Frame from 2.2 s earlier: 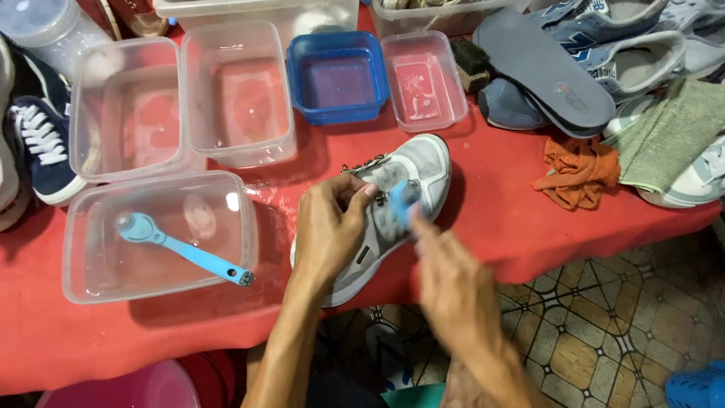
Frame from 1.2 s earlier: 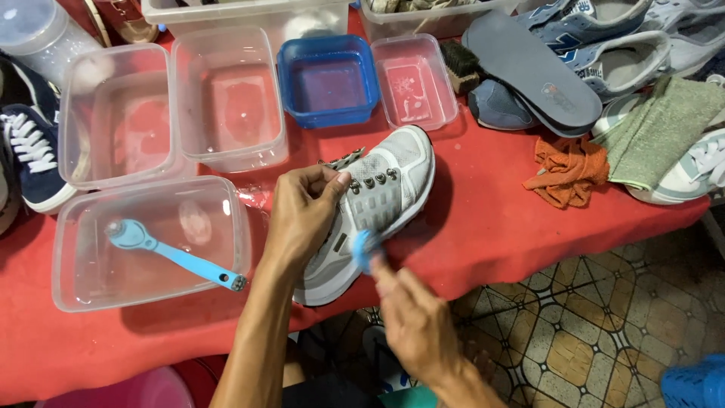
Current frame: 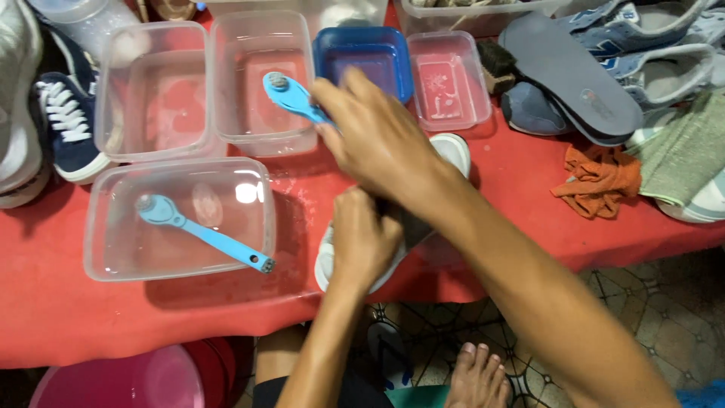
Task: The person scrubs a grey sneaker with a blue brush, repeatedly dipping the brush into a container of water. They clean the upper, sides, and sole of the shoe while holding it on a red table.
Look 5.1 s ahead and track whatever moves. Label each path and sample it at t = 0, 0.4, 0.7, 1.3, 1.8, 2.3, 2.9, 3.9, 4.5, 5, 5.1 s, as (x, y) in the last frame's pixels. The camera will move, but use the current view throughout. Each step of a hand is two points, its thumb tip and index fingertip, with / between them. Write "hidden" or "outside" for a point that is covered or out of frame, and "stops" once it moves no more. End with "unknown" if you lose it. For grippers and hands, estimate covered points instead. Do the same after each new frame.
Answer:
grey sneaker: (410, 227) (415, 200) (411, 227) (393, 216) (395, 212) (401, 211) (396, 206) (391, 204) (392, 202) (408, 210) (411, 218)
blue scrub brush: (304, 104) (348, 103) (280, 80) (403, 157) (438, 211) (434, 207) (423, 229) (424, 229) (406, 238) (473, 183) (413, 149)
left hand: (383, 212)/(381, 219) (397, 213)/(390, 222) (391, 218)/(386, 222) (390, 171)/(384, 196) (386, 174)/(384, 195) (393, 175)/(388, 199) (383, 167)/(379, 189) (380, 164)/(375, 188) (382, 164)/(379, 188) (400, 184)/(402, 194) (413, 195)/(414, 206)
right hand: (321, 127)/(321, 105) (295, 89)/(284, 100) (312, 82)/(308, 91) (406, 177)/(398, 134) (447, 239)/(446, 198) (446, 240)/(442, 202) (439, 262)/(440, 221) (432, 262)/(436, 227) (418, 270)/(414, 234) (469, 201)/(467, 172) (419, 172)/(410, 137)

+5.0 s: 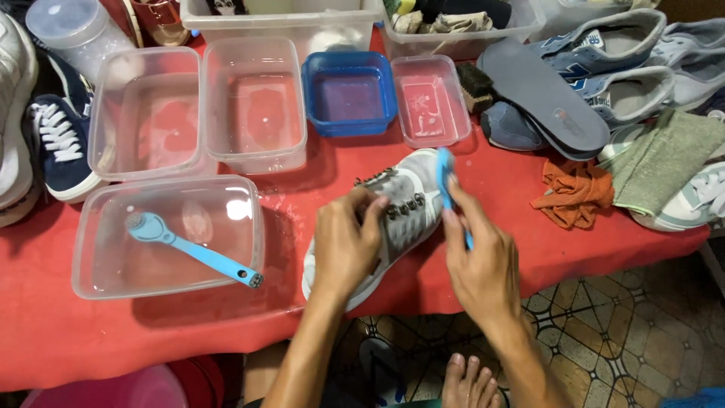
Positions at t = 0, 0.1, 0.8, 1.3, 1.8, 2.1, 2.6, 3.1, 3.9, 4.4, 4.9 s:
grey sneaker: (391, 224) (395, 232) (391, 240) (382, 227) (383, 227) (378, 221) (374, 220) (384, 242) (373, 220) (402, 235) (401, 238)
blue scrub brush: (451, 198) (392, 167) (306, 128) (413, 218) (418, 234) (387, 267) (393, 246) (398, 242) (467, 268) (446, 256) (427, 246)
left hand: (383, 200)/(385, 210) (396, 210)/(397, 221) (365, 219)/(361, 233) (377, 191)/(375, 216) (376, 189)/(369, 216) (362, 178)/(360, 201) (367, 181)/(363, 204) (384, 199)/(384, 219) (362, 174)/(371, 184) (392, 194)/(398, 201) (393, 197)/(400, 202)
right hand: (447, 215)/(445, 188) (399, 189)/(390, 156) (315, 143)/(294, 102) (429, 253)/(422, 212) (435, 261)/(429, 223) (408, 298)/(391, 265) (416, 278)/(403, 241) (419, 280)/(401, 234) (475, 292)/(468, 249) (462, 366)/(463, 365) (485, 341)/(424, 247)

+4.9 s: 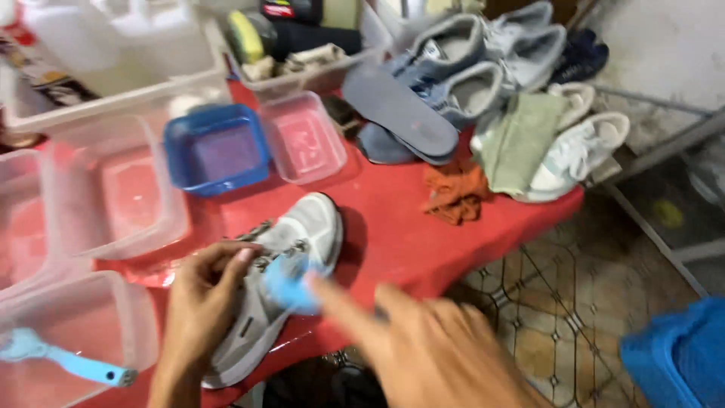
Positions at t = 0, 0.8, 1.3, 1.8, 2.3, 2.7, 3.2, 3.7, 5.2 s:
grey sneaker: (270, 289) (235, 334) (274, 295) (246, 292) (275, 293) (276, 292) (243, 295) (255, 315) (283, 268)
blue scrub brush: (300, 288) (357, 294) (282, 251) (346, 202) (346, 217) (363, 228) (399, 230) (312, 242) (45, 185)
left hand: (249, 252)/(263, 252) (205, 316)/(205, 298) (283, 317)/(230, 278) (243, 342)/(272, 271) (247, 285)/(247, 294) (256, 257)/(249, 256) (267, 312)/(232, 301) (216, 317)/(202, 325) (311, 306)/(243, 270)
right hand: (374, 366)/(298, 290) (365, 315)/(351, 270) (284, 272)/(275, 234) (337, 222)/(349, 210) (326, 225)/(315, 203) (324, 259)/(342, 253) (364, 256)/(381, 263) (289, 273)/(316, 279) (105, 196)/(98, 198)

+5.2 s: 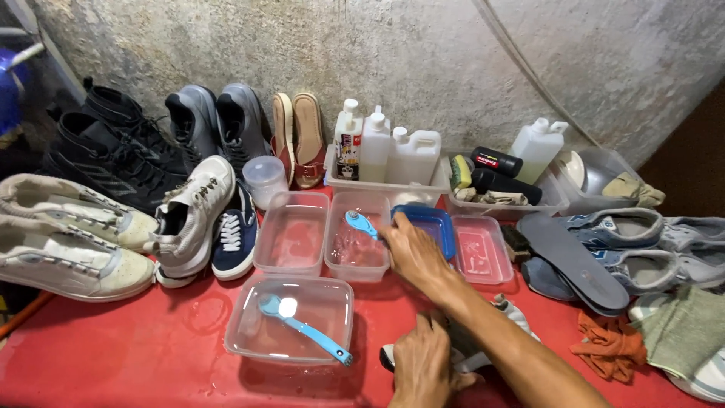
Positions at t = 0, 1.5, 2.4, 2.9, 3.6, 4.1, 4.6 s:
grey sneaker: (467, 342) (486, 340) (487, 357) (480, 348) (467, 338) (478, 348) (479, 356)
blue scrub brush: (369, 229) (480, 346) (550, 339) (454, 242) (479, 275) (494, 344) (502, 347)
left hand: (479, 384)/(437, 330) (485, 376)/(441, 338) (482, 404)/(454, 345) (480, 407)/(434, 335) (474, 385)/(434, 327) (471, 402)/(441, 341) (466, 407)/(440, 345)
right hand: (393, 246)/(388, 246) (510, 384)/(495, 337) (561, 367)/(548, 335) (478, 265)/(472, 263) (489, 287)/(475, 255) (512, 392)/(494, 350) (521, 393)/(503, 353)

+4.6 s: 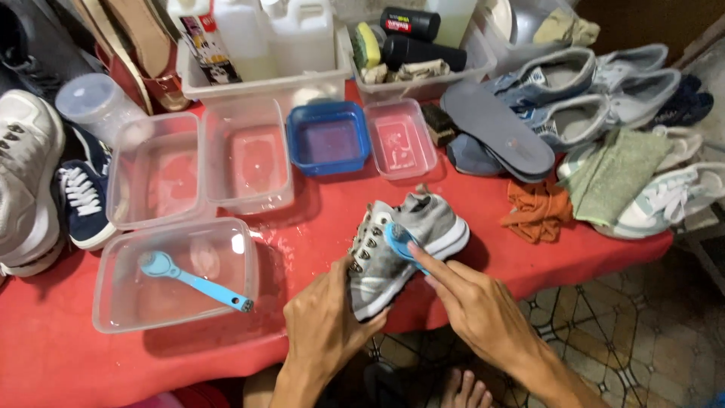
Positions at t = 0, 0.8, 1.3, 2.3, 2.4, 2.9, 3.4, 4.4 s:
grey sneaker: (392, 261) (410, 258) (406, 265) (382, 269) (384, 275) (387, 270) (390, 272) (392, 261)
blue scrub brush: (408, 249) (405, 273) (407, 278) (391, 282) (409, 265) (410, 264) (396, 292) (413, 297)
left hand: (384, 314)/(348, 261) (366, 266)/(362, 269) (423, 224)/(404, 230) (421, 221)/(398, 232) (421, 220)/(394, 231) (422, 220)/(397, 231) (419, 221)/(398, 229) (419, 213)/(394, 225)
right hand: (431, 292)/(408, 256) (431, 309)/(408, 268) (436, 312)/(413, 273) (404, 296)/(393, 247) (413, 287)/(397, 247) (416, 291)/(400, 251) (426, 298)/(402, 255) (420, 307)/(421, 273)

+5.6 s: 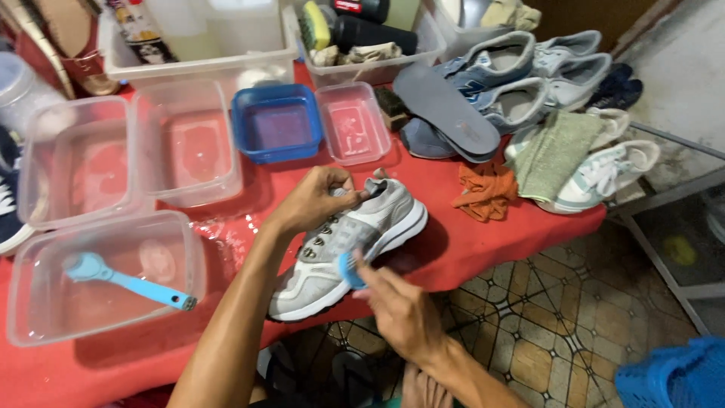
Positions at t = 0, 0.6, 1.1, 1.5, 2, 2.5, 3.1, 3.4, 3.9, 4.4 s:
blue scrub brush: (356, 277) (371, 258) (367, 264) (368, 265) (382, 267) (377, 270) (365, 271) (380, 257) (373, 280) (367, 286)
left hand: (369, 195)/(345, 207) (371, 195)/(347, 208) (372, 198)/(354, 208) (372, 199)/(352, 210) (370, 196)/(351, 207) (370, 198)/(352, 208) stops
right hand: (380, 276)/(365, 267) (379, 274)/(372, 243) (378, 279)/(370, 249) (387, 273)/(377, 245) (393, 279)/(394, 241) (397, 275)/(392, 235) (379, 280)/(373, 252) (389, 276)/(382, 246) (386, 285)/(381, 251) (396, 286)/(375, 261)

